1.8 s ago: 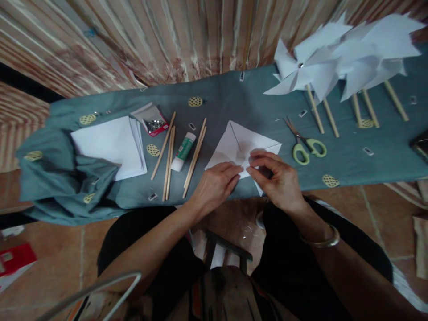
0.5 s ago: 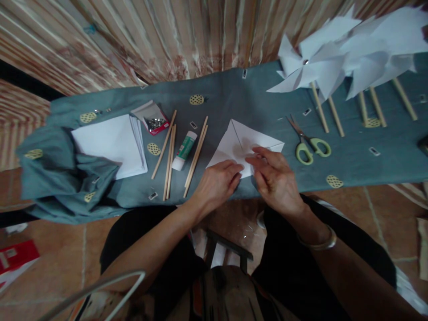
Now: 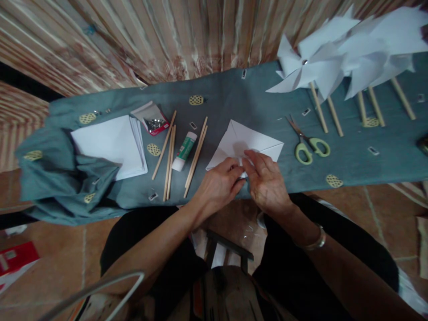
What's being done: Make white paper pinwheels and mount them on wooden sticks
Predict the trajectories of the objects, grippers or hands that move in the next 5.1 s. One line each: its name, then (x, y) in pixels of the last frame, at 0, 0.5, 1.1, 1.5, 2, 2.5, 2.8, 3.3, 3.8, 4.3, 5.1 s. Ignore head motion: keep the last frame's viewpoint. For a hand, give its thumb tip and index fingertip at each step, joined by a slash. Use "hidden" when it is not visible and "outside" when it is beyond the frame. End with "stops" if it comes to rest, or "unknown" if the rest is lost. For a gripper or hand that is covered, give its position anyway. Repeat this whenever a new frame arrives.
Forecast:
left hand: (242, 180)/(244, 174) (241, 179)/(243, 176) (221, 162)/(231, 161) (243, 188)/(244, 178) (242, 187)/(240, 185) (242, 187)/(242, 183) (239, 186)/(248, 177) (239, 184)/(244, 179) (239, 185)/(244, 180) stops
right hand: (248, 173)/(236, 160) (266, 156)/(262, 133) (274, 164)/(273, 152) (278, 168)/(271, 158) (271, 177)/(256, 169) (256, 171)/(254, 170) (250, 165)/(249, 167) (247, 164)/(247, 166) (247, 165)/(241, 163) (246, 174)/(232, 165) (268, 146)/(260, 131)

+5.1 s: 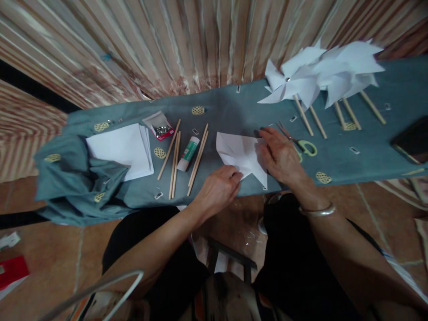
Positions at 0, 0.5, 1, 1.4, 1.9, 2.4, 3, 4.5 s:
left hand: (238, 183)/(241, 180) (223, 169)/(232, 166) (238, 173)/(244, 167) (246, 181)/(243, 179) (240, 182)/(238, 182) (241, 188)/(239, 188) (242, 189)/(250, 181) (242, 189)/(249, 182)
right hand: (262, 147)/(254, 134) (272, 151)/(265, 146) (275, 159)/(268, 159) (276, 160)/(267, 157) (277, 174)/(267, 167) (263, 169)/(263, 167) (250, 164)/(250, 165) (251, 165)/(247, 162)

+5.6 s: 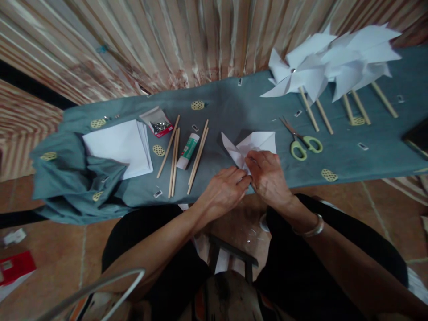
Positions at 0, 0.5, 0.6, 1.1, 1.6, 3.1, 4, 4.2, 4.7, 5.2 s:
white paper pinwheel: (246, 154) (247, 155) (248, 155) (250, 156) (252, 156) (252, 165) (253, 165) (250, 161) (248, 158) (247, 156)
left hand: (247, 187)/(248, 184) (250, 184)/(250, 180) (250, 185)/(250, 180) (244, 185)/(251, 175) (235, 181)/(242, 171) (241, 188)/(246, 184) (242, 195)/(243, 192) (231, 184)/(232, 184) (246, 189)/(247, 182) (245, 182)/(245, 180)
right hand: (250, 167)/(242, 162) (269, 163)/(252, 152) (275, 156)/(261, 144) (275, 145)/(267, 130) (277, 146)/(269, 130) (283, 168)/(282, 159) (288, 164)/(283, 155) (287, 165)/(281, 155) (277, 168)/(269, 160) (282, 162)/(273, 155)

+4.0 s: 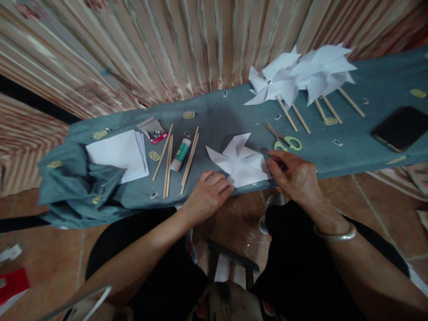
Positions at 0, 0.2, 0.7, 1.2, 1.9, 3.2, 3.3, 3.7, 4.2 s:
white paper pinwheel: (239, 164) (236, 161) (235, 158) (234, 156) stops
left hand: (230, 191)/(232, 190) (220, 182)/(222, 182) (234, 186)/(236, 181) (233, 180)/(233, 178) (232, 177)/(236, 167) (231, 178)/(236, 174) stops
right hand: (269, 162)/(266, 154) (268, 163)/(264, 155) (259, 165)/(253, 159) (263, 159)/(255, 154) (240, 163)/(240, 164) (242, 166)/(228, 159) (242, 166)/(228, 158) (242, 165)/(226, 157) (239, 165)/(224, 157)

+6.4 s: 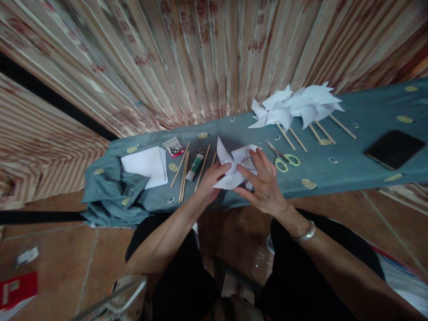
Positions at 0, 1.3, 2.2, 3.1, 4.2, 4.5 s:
left hand: (232, 163)/(236, 162) (239, 173)/(235, 167) (244, 174)/(238, 171) (243, 176)/(238, 170) (238, 173)/(233, 171) (239, 175)/(235, 171)
right hand: (235, 188)/(234, 166) (247, 181)/(236, 172) (237, 175)/(241, 175) (237, 172)/(239, 172) (231, 173)/(236, 171) unknown

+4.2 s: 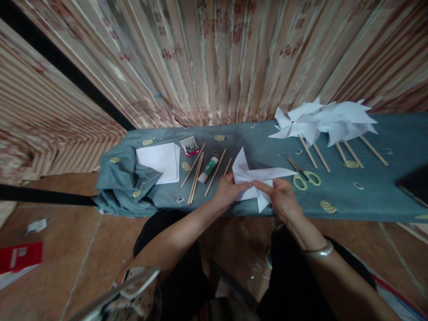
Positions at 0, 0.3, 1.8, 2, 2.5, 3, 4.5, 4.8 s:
white paper pinwheel: (253, 181) (254, 182) (256, 182) (256, 182) (258, 182) (261, 182) (266, 182) (264, 182)
left hand: (256, 184)/(249, 180) (258, 187)/(252, 181) (258, 185)/(252, 179) (258, 186)/(253, 180) (261, 185)/(254, 179) (264, 186)/(256, 180) (266, 186)/(262, 182) (265, 186)/(261, 182)

